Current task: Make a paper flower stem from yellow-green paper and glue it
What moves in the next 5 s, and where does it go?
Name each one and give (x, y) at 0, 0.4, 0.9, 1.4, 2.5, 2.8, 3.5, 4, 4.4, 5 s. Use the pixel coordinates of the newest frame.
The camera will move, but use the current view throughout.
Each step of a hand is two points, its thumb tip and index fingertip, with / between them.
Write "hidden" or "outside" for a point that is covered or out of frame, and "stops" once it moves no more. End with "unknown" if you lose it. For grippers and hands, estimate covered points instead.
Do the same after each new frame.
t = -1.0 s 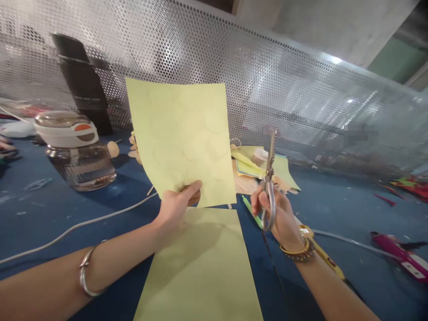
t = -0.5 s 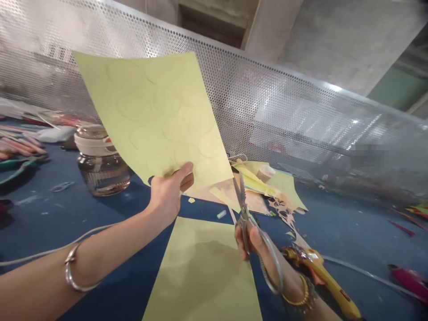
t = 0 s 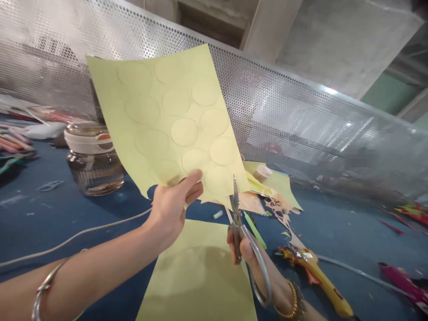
yellow-green paper with traced circles: (171, 128) (174, 128) (174, 128) (174, 125) (174, 122) (177, 124) (185, 128) (187, 123) (189, 119) (195, 108)
left hand: (203, 173)/(199, 173) (206, 175)/(201, 177) (206, 175)/(202, 178) (206, 176)/(202, 180) (203, 173)/(196, 173) (202, 173)/(196, 172) (205, 179)/(198, 184) unknown
right hand: (244, 241)/(230, 247) (246, 240)/(234, 253) (244, 242)/(235, 255) (241, 241)/(234, 254) (234, 240)/(238, 253) (235, 241)/(238, 254) (244, 239)/(240, 252) (245, 239)/(246, 255) (241, 239)/(245, 254) (237, 240)/(245, 257)

